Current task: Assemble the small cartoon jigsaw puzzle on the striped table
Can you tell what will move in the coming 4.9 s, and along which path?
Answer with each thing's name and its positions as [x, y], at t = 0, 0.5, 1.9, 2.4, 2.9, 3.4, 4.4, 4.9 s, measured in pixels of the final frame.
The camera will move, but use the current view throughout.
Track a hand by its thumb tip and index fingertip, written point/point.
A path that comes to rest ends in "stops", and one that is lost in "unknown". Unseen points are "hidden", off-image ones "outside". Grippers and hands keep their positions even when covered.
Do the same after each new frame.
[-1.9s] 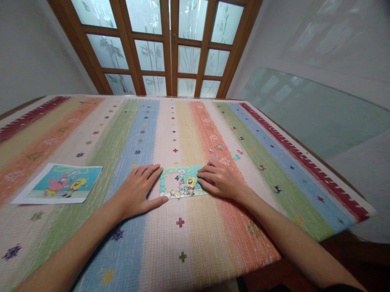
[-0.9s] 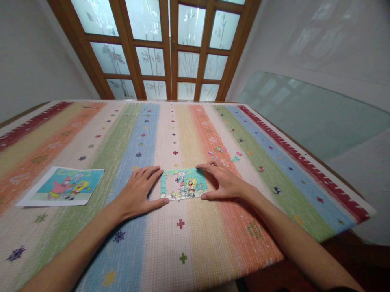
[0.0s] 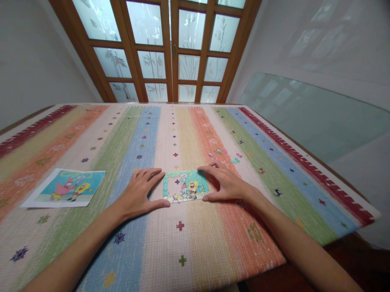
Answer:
left hand: [169, 205]/[166, 175] [168, 200]/[166, 175] [161, 185]/[163, 177] [161, 186]/[164, 178] [160, 185]/[164, 178] [158, 183]/[159, 179] stops
right hand: [204, 201]/[196, 170] [204, 200]/[196, 171] [205, 199]/[194, 173] [205, 199]/[195, 174] [204, 202]/[195, 175] [219, 163]/[217, 152] [230, 158]/[223, 148] [245, 156]/[237, 155]

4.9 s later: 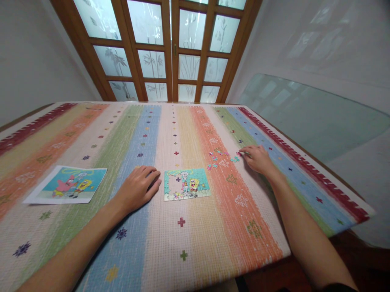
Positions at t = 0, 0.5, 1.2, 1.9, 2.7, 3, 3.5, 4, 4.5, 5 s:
pink jigsaw piece: [240, 154] [239, 155] [241, 157] [203, 170] [183, 190] stops
right hand: [244, 155]/[237, 154] [240, 156]/[239, 158] [240, 157]/[241, 157] [203, 169]/[205, 167] [182, 187]/[184, 188] [180, 187]/[180, 189] [181, 186]/[181, 188] [180, 187]/[181, 189] [191, 190]/[181, 194] [190, 195]/[178, 198]

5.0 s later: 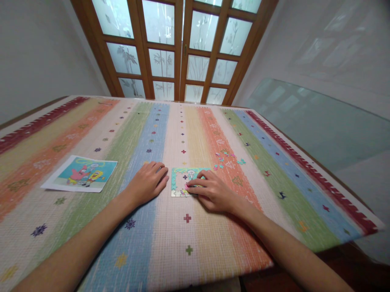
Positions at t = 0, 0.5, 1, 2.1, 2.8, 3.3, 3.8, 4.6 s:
pink and green jigsaw piece: [230, 165] [230, 165] [230, 165] [230, 165] [230, 165] [230, 165] [224, 161] [187, 186]
left hand: [168, 177]/[167, 175] [168, 177]/[167, 175] [173, 187]/[173, 170] [173, 192]/[177, 171] [173, 192]/[178, 170] [173, 191]/[178, 171] [173, 192]/[178, 171] [174, 192]/[180, 175]
right hand: [197, 193]/[185, 195] [199, 189]/[186, 189] [221, 164]/[212, 160] [242, 158]/[237, 157] [234, 157]/[231, 156] [233, 159]/[232, 159] [223, 160]/[223, 160] [190, 186]/[188, 189]

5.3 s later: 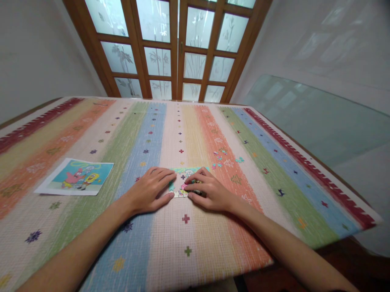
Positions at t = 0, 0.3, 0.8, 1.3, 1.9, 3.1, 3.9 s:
turquoise jigsaw piece: [239, 160] [239, 160] [239, 160] [240, 160] [240, 160] [208, 166] [180, 185]
left hand: [173, 193]/[179, 179] [173, 193]/[179, 179] [172, 193]/[181, 187] [173, 196]/[181, 192] [174, 196]/[182, 193] [171, 192]/[178, 179] [172, 193]/[177, 182]
right hand: [189, 195]/[183, 193] [187, 197]/[180, 191] [185, 200]/[181, 193] [217, 162]/[210, 159] [246, 158]/[238, 160] [208, 165]/[207, 163] [182, 185]/[177, 185]

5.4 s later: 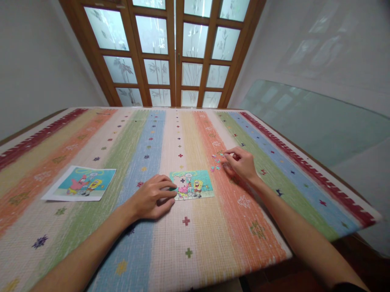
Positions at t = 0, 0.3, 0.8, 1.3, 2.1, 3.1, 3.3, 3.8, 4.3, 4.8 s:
small teal jigsaw piece: [218, 168] [218, 168] [218, 168] [217, 168] [216, 168] [212, 169] [211, 169] [202, 179] [183, 181] [180, 183]
left hand: [173, 200]/[179, 199] [172, 200]/[179, 199] [173, 198]/[179, 199] [174, 198]/[177, 200] [174, 197]/[176, 199] [171, 191]/[175, 189] [171, 191]/[176, 188] [173, 191]/[179, 182] [173, 193]/[179, 188] [175, 196]/[182, 194]
right hand: [226, 154]/[223, 156] [234, 153]/[232, 155] [222, 167]/[220, 168] [220, 168]/[219, 169] [219, 168]/[216, 169] [212, 170]/[214, 171] [212, 170]/[214, 170] [203, 178]/[204, 178] [184, 182]/[185, 181] [182, 183]/[182, 184]

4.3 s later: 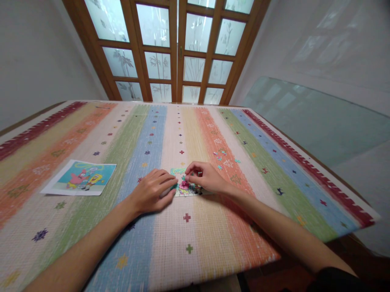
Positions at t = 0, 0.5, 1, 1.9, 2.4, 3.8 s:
pink and blue jigsaw piece: [215, 153] [215, 153] [215, 154] [215, 155] [216, 155] [188, 181]
right hand: [185, 179]/[187, 178] [183, 180]/[183, 181] [208, 158]/[208, 161] [215, 156]/[214, 157] [216, 154]/[217, 156] [193, 192]/[187, 187]

